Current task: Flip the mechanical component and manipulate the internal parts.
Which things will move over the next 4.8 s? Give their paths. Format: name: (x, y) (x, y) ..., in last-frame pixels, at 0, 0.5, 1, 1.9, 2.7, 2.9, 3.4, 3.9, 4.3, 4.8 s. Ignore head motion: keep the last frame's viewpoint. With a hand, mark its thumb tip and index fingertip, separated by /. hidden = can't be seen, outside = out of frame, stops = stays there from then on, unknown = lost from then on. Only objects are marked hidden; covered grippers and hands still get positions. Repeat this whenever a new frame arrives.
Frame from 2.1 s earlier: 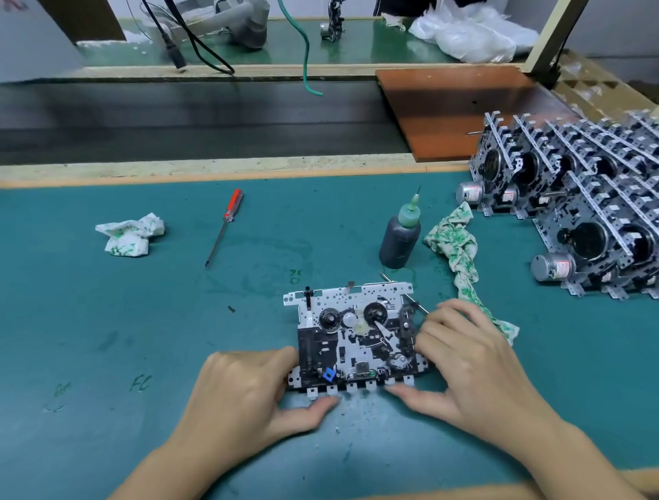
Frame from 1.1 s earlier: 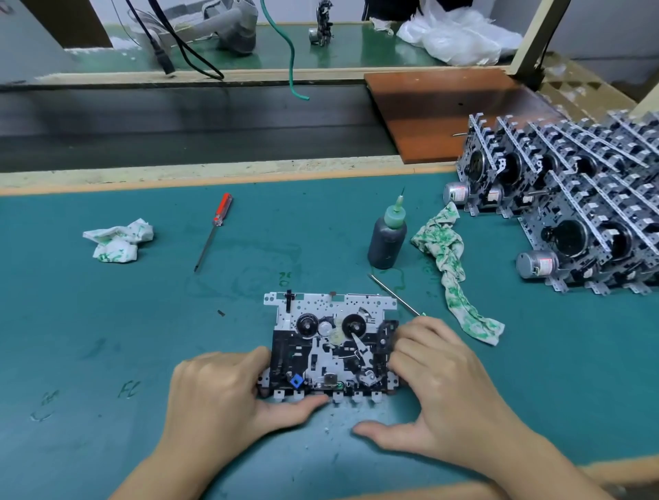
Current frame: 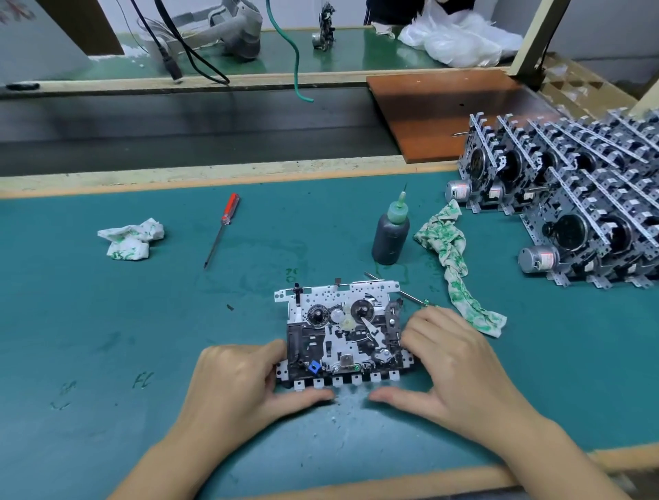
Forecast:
left hand: (336, 383)/(267, 386) (330, 382)/(265, 391) (347, 416)/(289, 394) (333, 377)/(263, 384) (280, 286)/(246, 337) (321, 289)/(311, 288) (375, 313)/(376, 313) stops
right hand: (363, 382)/(412, 360) (359, 392)/(412, 367) (365, 371)/(420, 360) (374, 376)/(421, 370) (394, 305)/(425, 355) (372, 356)/(369, 305) (362, 352)/(357, 320) (363, 349)/(354, 303) (363, 350)/(355, 315) (365, 353)/(350, 314)

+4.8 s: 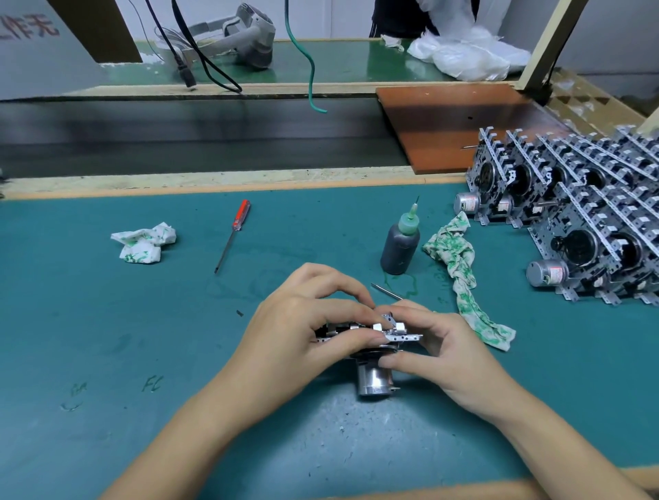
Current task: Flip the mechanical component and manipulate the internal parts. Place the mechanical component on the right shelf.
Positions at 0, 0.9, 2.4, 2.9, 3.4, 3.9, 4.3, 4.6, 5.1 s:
metal cassette mechanism with motor: (357, 346) (361, 345) (365, 348) (542, 260) (532, 236) (522, 241) stops
left hand: (385, 326)/(387, 324) (386, 325)/(382, 324) (344, 324)/(347, 313) (544, 254)/(526, 185) (514, 274)/(510, 250) (148, 235)/(162, 257) outside unknown
right hand: (376, 363)/(360, 324) (418, 330)/(404, 307) (356, 328)/(395, 327) (545, 215)/(574, 250) (545, 186)/(594, 174) (118, 208)/(147, 215) outside unknown

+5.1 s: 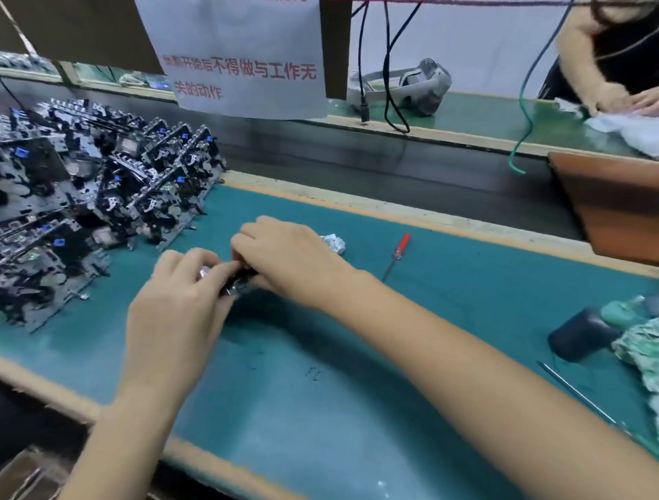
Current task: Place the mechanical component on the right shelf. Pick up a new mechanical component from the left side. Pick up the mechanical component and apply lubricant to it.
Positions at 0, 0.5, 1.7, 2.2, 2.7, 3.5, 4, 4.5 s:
metal cassette mechanism with motor: (232, 278) (541, 377) (551, 406) (557, 410) (565, 413) (545, 357) (477, 351) (515, 355)
dark lubricant bottle with green nozzle: (590, 331) (590, 331) (590, 331) (590, 331) (590, 330) outside outside (650, 368)
left hand: (227, 292)/(232, 268) (551, 414)/(555, 408) (522, 477)/(521, 344) (524, 483)/(522, 334) (535, 435)/(522, 341) (516, 316)/(579, 330) (515, 390)/(492, 390) (503, 326)/(557, 320)
right hand: (237, 257)/(227, 244) (557, 404)/(558, 417) (600, 406)/(581, 410) (623, 365)/outside (558, 333)/(583, 321) outside outside/(653, 334) (642, 333)/(624, 348)

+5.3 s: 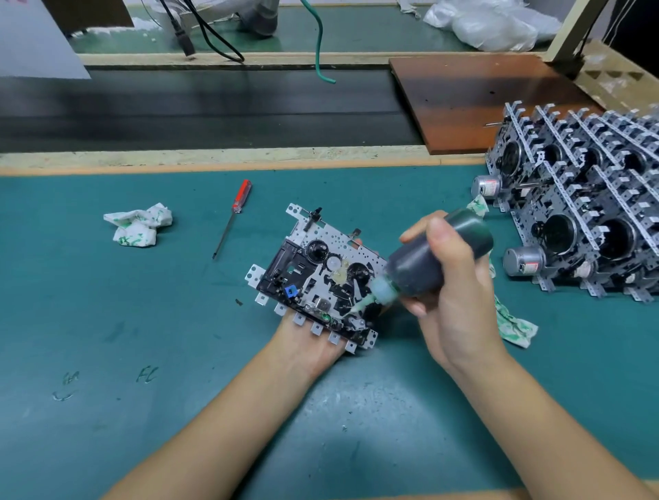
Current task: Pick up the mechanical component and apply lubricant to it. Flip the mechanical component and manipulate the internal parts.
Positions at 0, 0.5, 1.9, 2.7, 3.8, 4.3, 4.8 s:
metal cassette mechanism with motor: (320, 282) (351, 293) (336, 300) (338, 305) (338, 302) (341, 302) (346, 302)
dark lubricant bottle with green nozzle: (432, 258) (426, 218) (420, 229) stops
green-handled screwdriver: (448, 312) (448, 312) (448, 312) (433, 309) (430, 338) (427, 343) (432, 337)
left hand: (339, 270)/(376, 264) (328, 242)/(330, 239) (269, 216)/(357, 261) (307, 249)/(375, 268) (308, 247)/(373, 273) (308, 248)/(372, 272) (314, 248)/(372, 269)
right hand: (432, 223)/(412, 241) (402, 225)/(428, 202) (362, 375)/(308, 321) (386, 269)/(396, 299) (377, 307)/(397, 352) (371, 307)/(410, 357) (375, 304)/(433, 346)

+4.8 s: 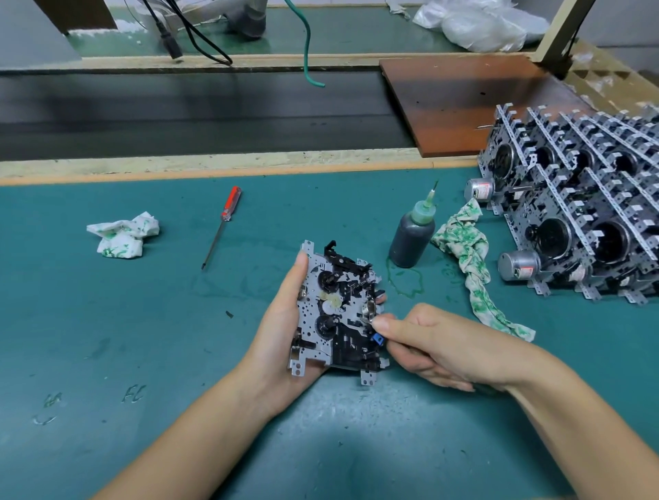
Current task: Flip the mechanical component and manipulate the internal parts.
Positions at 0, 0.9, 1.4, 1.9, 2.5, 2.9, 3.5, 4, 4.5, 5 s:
metal cassette mechanism with motor: (340, 312) (331, 303) (308, 350) (348, 350) (351, 326) (355, 332) stops
green-handled screwdriver: (427, 353) (447, 325) (434, 316) stops
left hand: (305, 257)/(365, 277) (275, 243)/(369, 281) (307, 282)/(352, 327) (314, 275)/(288, 338) (352, 385)/(283, 394) (353, 415)/(276, 393) (330, 376)/(262, 390) (344, 390)/(267, 392) (330, 394)/(267, 391) (349, 388)/(267, 386)
right hand: (369, 314)/(429, 357) (399, 270)/(413, 321) (369, 371)/(378, 314) (374, 392)/(422, 367) (376, 369)/(424, 355) (375, 375)/(428, 361) (374, 387)/(424, 360) (372, 391)/(428, 372) (380, 382)/(433, 373) (374, 383)/(430, 377)

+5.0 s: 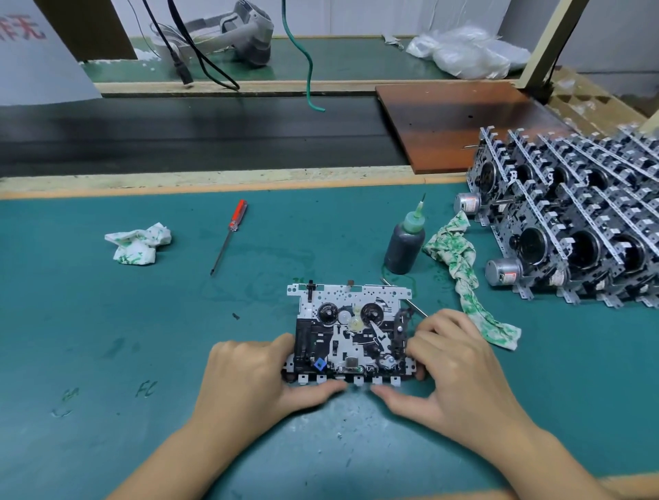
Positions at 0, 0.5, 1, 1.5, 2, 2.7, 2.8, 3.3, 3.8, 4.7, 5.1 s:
left hand: (347, 380)/(271, 382) (340, 409)/(290, 387) (343, 412)/(279, 388) (352, 407)/(274, 388) (351, 407)/(279, 389) (292, 296)/(248, 359) (299, 301)/(246, 347) (373, 306)/(377, 306) (380, 316)/(381, 310) (374, 309)/(384, 307) (377, 309)/(385, 307)
right hand: (371, 379)/(422, 373) (377, 373)/(427, 366) (382, 370)/(427, 364) (374, 380)/(423, 366) (378, 373)/(423, 363) (388, 303)/(410, 368) (396, 301)/(412, 366) (356, 347)/(361, 313) (356, 349)/(362, 313) (385, 352)/(388, 332) (387, 347)/(380, 309)

